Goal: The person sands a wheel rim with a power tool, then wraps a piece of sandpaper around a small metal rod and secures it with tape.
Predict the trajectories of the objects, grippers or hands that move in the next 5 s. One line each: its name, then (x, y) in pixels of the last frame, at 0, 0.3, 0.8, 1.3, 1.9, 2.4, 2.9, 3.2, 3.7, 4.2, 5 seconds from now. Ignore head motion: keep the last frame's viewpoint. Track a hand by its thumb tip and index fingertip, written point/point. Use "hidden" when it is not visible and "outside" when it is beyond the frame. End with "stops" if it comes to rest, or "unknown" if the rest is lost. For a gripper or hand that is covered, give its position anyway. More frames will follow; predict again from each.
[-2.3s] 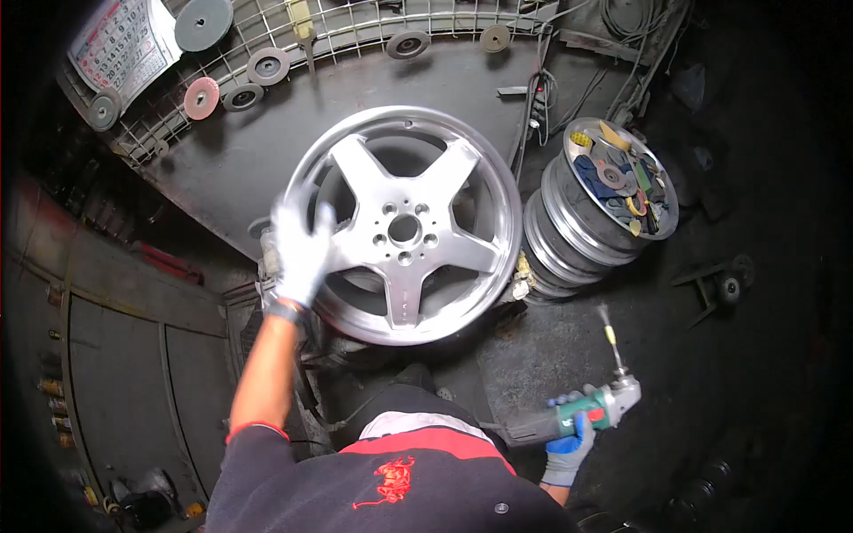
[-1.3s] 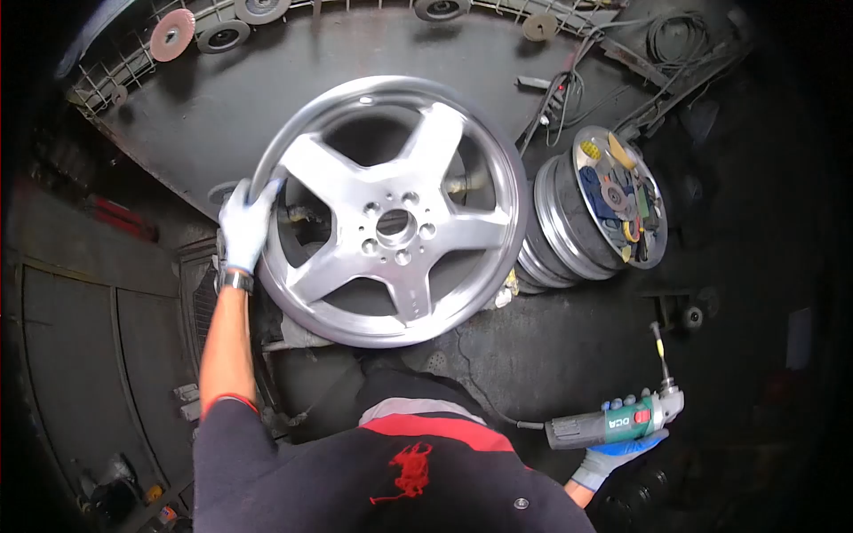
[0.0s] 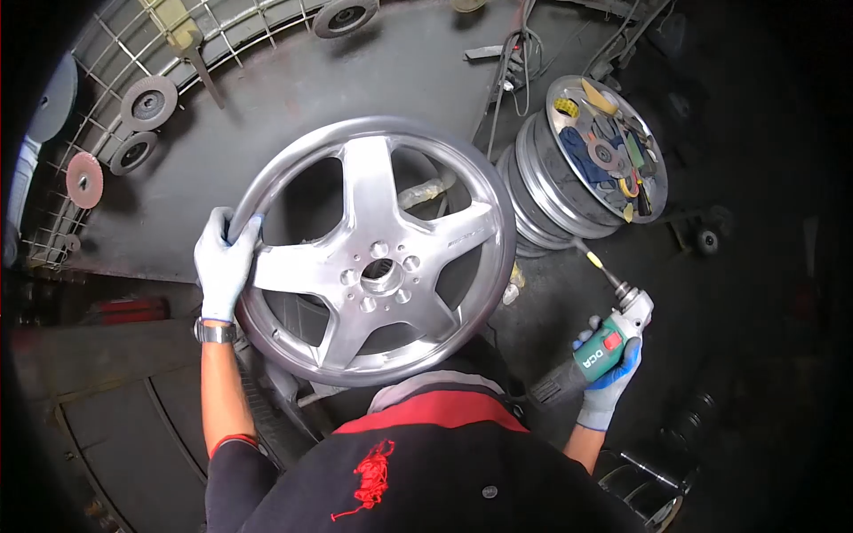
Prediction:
green angle grinder with sanding tip: (602, 350) (564, 316) (548, 285) (550, 281) (542, 283) (534, 283) (539, 277) (545, 288) (546, 285) (543, 287) (536, 299)
left hand: (254, 217)/(238, 219) (406, 268)/(399, 251) (564, 241)/(570, 242) (561, 236)/(566, 235) (548, 234)/(544, 246) (543, 236)/(542, 243) (548, 230)/(546, 236) (549, 244)/(540, 251) (555, 234)/(551, 244) (552, 238)/(554, 244) (555, 256)/(550, 256)
right hand: (641, 337)/(615, 309) (596, 297)/(572, 273) (573, 263)/(557, 242) (567, 253)/(551, 235) (560, 252)/(546, 237) (546, 257)/(550, 235) (554, 249)/(543, 231) (563, 256)/(542, 241) (563, 254)/(552, 236) (562, 258)/(551, 237) (554, 280)/(553, 268)

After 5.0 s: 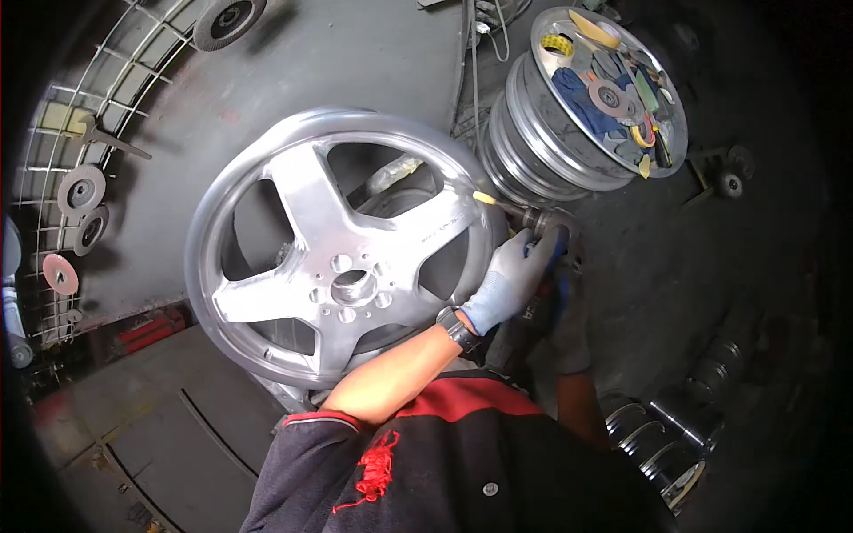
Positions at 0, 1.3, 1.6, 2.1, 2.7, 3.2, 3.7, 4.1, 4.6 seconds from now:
green angle grinder with sanding tip: (533, 290) (535, 283) (537, 283) (527, 297) (506, 315) (520, 307) (493, 325) (516, 311) (484, 332)
left hand: (551, 244)/(547, 241) (532, 221)/(549, 228) (543, 228)/(543, 238) (538, 249)/(531, 246) (525, 264)/(505, 276) (545, 255)/(521, 267) (504, 276)/(487, 274) (539, 278)/(535, 264) (493, 283)/(485, 285)
right hand: (554, 267)/(555, 244) (539, 256)/(554, 223) (542, 259)/(556, 226) (535, 274)/(545, 239) (517, 293)/(515, 262) (531, 285)/(522, 264) (502, 306)/(505, 269) (495, 307)/(522, 281) (485, 320)/(503, 279)

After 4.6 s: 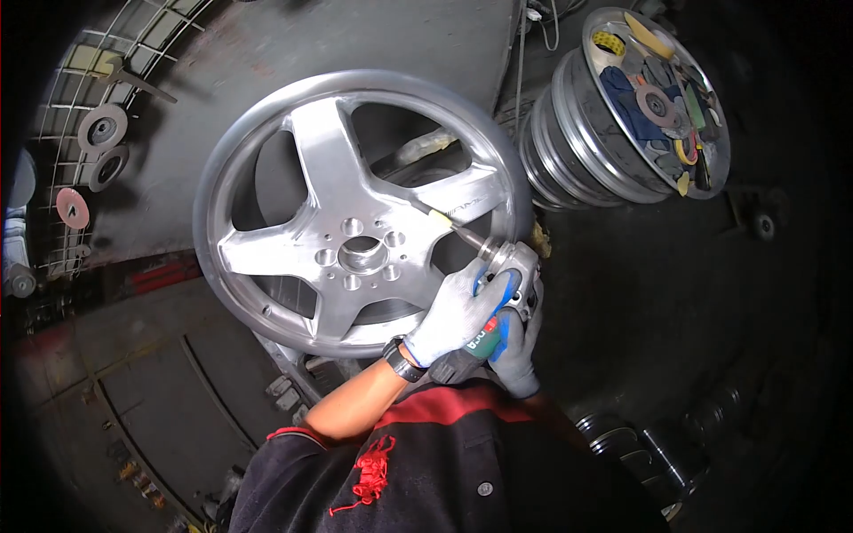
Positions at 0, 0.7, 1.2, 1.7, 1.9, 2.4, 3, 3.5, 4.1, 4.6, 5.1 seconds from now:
green angle grinder with sanding tip: (490, 324) (484, 321) (511, 309) (503, 312) (542, 293) (545, 289) (540, 288) (551, 283) (542, 277) stops
left hand: (508, 273)/(501, 274) (499, 272)/(504, 266) (527, 269)/(529, 262) (509, 258)/(517, 265) (558, 242)/(558, 248) (552, 262)/(555, 238) (547, 258)/(547, 226) (554, 229)/(552, 234) (539, 246)/(548, 221) (550, 259)/(549, 223) (550, 240)/(550, 221)
right hand: (494, 311)/(520, 272) (487, 313)/(519, 266) (509, 299)/(541, 266) (493, 303)/(535, 251) (548, 278)/(564, 250) (537, 259)/(552, 213) (533, 297)/(547, 252) (543, 280)/(556, 226) (535, 253)/(552, 197) (531, 273)/(547, 222) (535, 264)/(554, 222)

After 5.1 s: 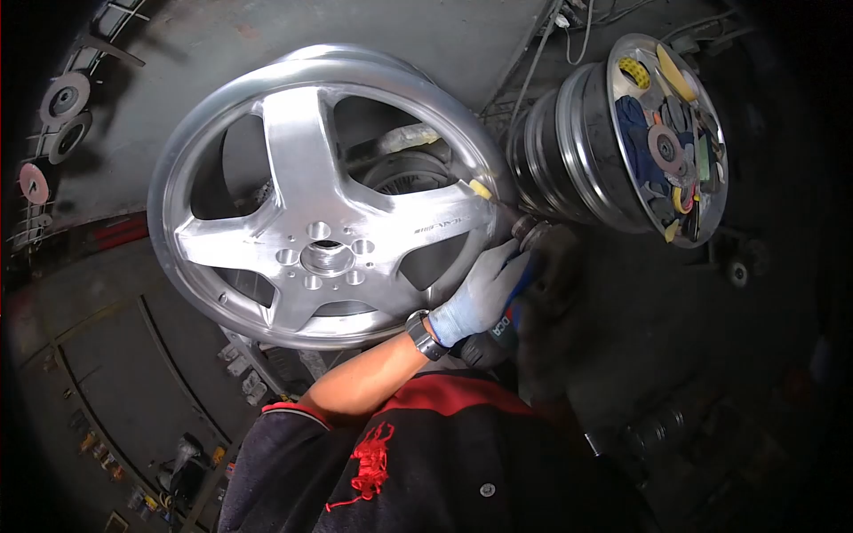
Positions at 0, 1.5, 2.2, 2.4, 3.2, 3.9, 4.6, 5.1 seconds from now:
left hand: (527, 276)/(532, 255) (535, 277)/(533, 272) (536, 276)/(533, 270) (541, 274)/(533, 271) (531, 289)/(537, 258) (522, 291)/(528, 255) (517, 290)/(532, 250) (541, 262)/(540, 253)
right hand: (508, 301)/(536, 259) (504, 304)/(547, 264) (506, 303)/(546, 264) (509, 303)/(548, 265) (499, 308)/(564, 260) (502, 308)/(564, 265) (514, 303)/(546, 260) (503, 309)/(542, 282)

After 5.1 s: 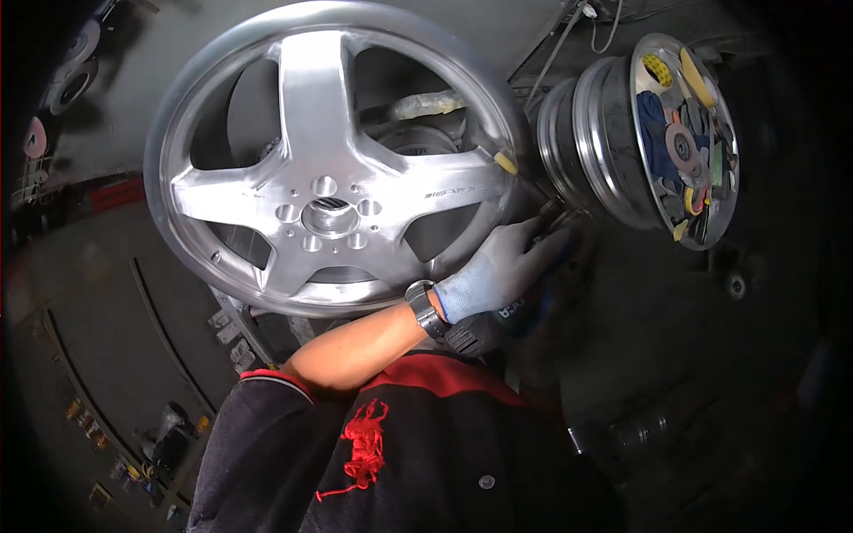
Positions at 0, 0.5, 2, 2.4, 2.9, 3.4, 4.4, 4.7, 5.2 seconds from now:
green angle grinder with sanding tip: (520, 296) (512, 306) (519, 302) (509, 300) (502, 302) (466, 311) (456, 309) (424, 314) (479, 301)
left hand: (557, 239)/(554, 231) (554, 246)/(548, 238) (535, 281)/(547, 231) (522, 264)/(525, 231) (510, 268)/(520, 235) (476, 277)/(492, 240) (462, 286)/(480, 238) (437, 293)/(454, 245) (492, 272)/(509, 234)
right hand: (509, 287)/(553, 262) (502, 293)/(548, 268) (513, 287)/(570, 248) (504, 283)/(569, 247) (484, 290)/(537, 246) (450, 291)/(496, 246) (438, 297)/(504, 245) (397, 307)/(446, 247) (463, 297)/(512, 256)

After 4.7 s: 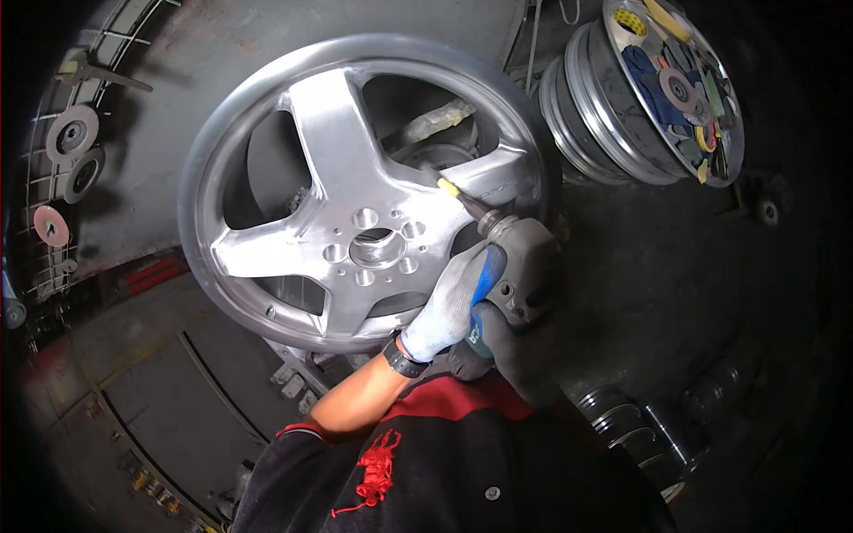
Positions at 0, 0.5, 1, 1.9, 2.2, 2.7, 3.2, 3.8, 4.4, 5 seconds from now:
green angle grinder with sanding tip: (490, 317) (539, 292) (499, 316) (520, 311) (500, 320) (559, 301) (528, 314) (521, 311) (557, 297) (508, 317)
left hand: (498, 294)/(502, 244) (544, 261)/(550, 220) (506, 290)/(511, 245) (534, 282)/(541, 251) (509, 286)/(512, 257) (586, 258)/(577, 249) (557, 263)/(534, 268) (544, 271)/(525, 256) (587, 248)/(554, 251) (529, 269)/(504, 266)
right hand: (463, 317)/(497, 247) (523, 291)/(558, 240) (474, 308)/(506, 256) (511, 303)/(550, 239) (488, 315)/(535, 256) (550, 284)/(554, 256) (510, 301)/(524, 283) (525, 287)/(511, 256) (558, 273)/(539, 248) (496, 299)/(502, 273)

